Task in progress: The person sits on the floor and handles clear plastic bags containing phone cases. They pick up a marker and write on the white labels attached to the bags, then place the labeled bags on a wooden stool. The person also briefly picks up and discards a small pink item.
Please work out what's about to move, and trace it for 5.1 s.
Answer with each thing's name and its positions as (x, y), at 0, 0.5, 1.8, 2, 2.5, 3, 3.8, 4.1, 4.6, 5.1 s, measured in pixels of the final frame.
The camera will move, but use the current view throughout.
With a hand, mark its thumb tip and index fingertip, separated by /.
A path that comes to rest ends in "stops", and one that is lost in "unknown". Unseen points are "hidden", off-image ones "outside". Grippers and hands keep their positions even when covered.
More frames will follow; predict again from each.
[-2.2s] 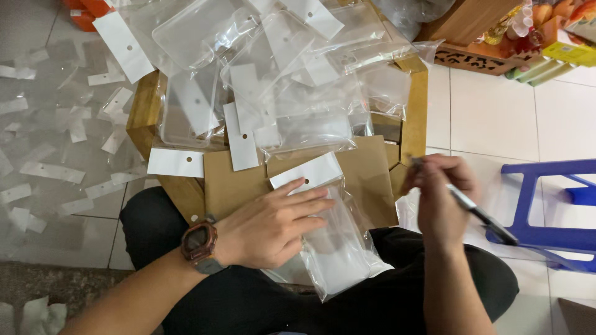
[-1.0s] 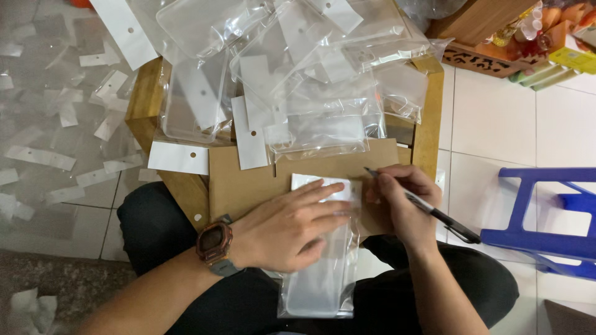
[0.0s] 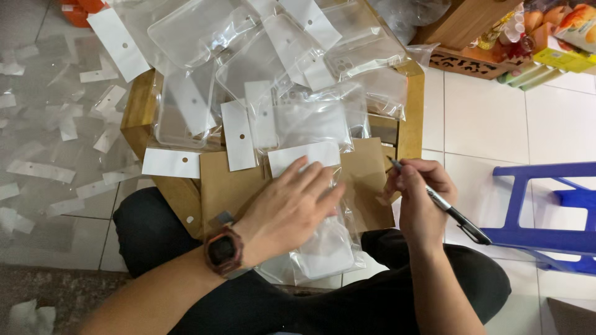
black marker pen: (441, 202) (397, 201) (429, 206) (396, 203) (397, 203) (423, 202) (444, 206) (410, 205) (396, 201) (419, 196)
bagged clear phone case: (315, 212) (319, 235) hidden hidden hidden hidden hidden hidden hidden hidden
bagged clear phone case: (289, 128) (289, 128) (314, 221) (317, 231) (315, 235) (323, 256) hidden hidden hidden hidden
bagged clear phone case: (309, 110) (309, 110) (309, 110) (309, 110) (309, 110) (309, 110) (300, 208) (306, 213) (316, 227) (310, 235)
left hand: (335, 208)/(344, 184) (325, 232)/(330, 193) (307, 220)/(316, 196) (317, 224)/(327, 194) (316, 227)/(329, 200) (320, 164)/(326, 151) (350, 194)/(345, 159) (316, 209)/(315, 181) (324, 225)/(330, 193) (327, 194)/(329, 169)
right hand: (406, 168)/(402, 166) (356, 183)/(353, 180) (395, 174)/(391, 171) (357, 181)/(353, 178) (353, 183)/(352, 181) (391, 169)/(386, 167) (425, 168)/(420, 164) (374, 177)/(371, 173) (353, 179)/(351, 178) (381, 167)/(376, 166)

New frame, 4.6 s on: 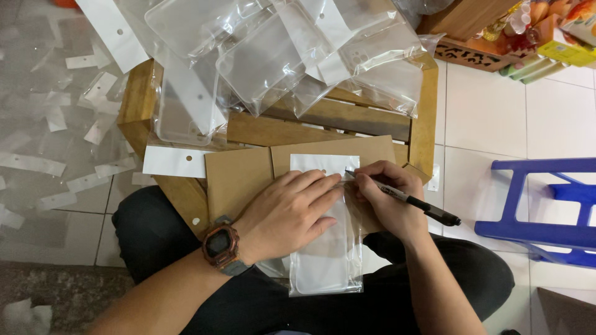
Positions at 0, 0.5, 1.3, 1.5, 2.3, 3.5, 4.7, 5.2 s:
black marker pen: (404, 197) (428, 193) (419, 192) (404, 196) (407, 193) (415, 186) (401, 196) (412, 185)
bagged clear phone case: (270, 58) (270, 58) (314, 211) (320, 220) (323, 231) hidden hidden hidden
bagged clear phone case: (183, 114) (183, 114) (183, 114) (183, 114) (183, 114) (286, 147) (314, 230) hidden
bagged clear phone case: (197, 21) (197, 21) (197, 21) (197, 21) (197, 21) (197, 21) (197, 21) outside
left hand: (333, 222)/(339, 190) (337, 192)/(339, 166) (296, 213)/(302, 199) (326, 210)/(335, 180) (330, 221)/(339, 190) (254, 163)/(268, 157) (320, 223)/(331, 189) (239, 43)/outside
right hand: (361, 175)/(358, 173) (390, 163)/(385, 161) (384, 163)/(379, 162) (364, 171)/(361, 167) (365, 170)/(362, 169) (381, 157)/(375, 155) (358, 176)/(356, 175) (376, 159)/(370, 158)

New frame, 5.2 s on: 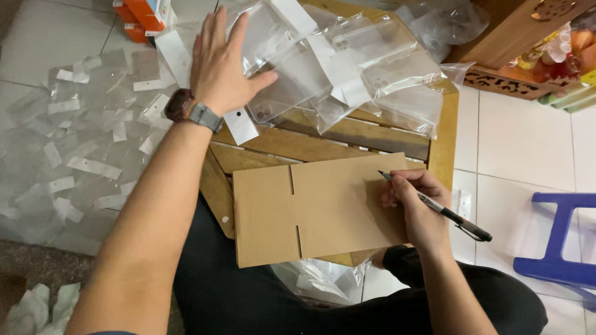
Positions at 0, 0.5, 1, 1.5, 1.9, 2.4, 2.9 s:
black marker pen: (436, 206) (443, 202) (429, 216) (421, 218) (430, 213) (440, 202) (419, 211)
bagged clear phone case: (259, 39) (310, 136) (335, 245) (336, 247) (338, 254) hidden hidden
bagged clear phone case: (284, 93) (284, 93) (284, 93) (284, 93) (284, 93) (309, 156) (339, 236)
left hand: (277, 73)/(251, 15) (295, 168)/(268, 104) (332, 230)/(353, 209) (335, 232)/(349, 203) (340, 218)/(353, 199) (291, 165)/(304, 160) (332, 238)/(351, 203)
right hand: (399, 179)/(394, 178) (408, 175)/(402, 173) (385, 189)/(382, 188) (375, 197)/(374, 194) (388, 189)/(384, 186) (406, 174)/(399, 172) (379, 190)/(376, 187)

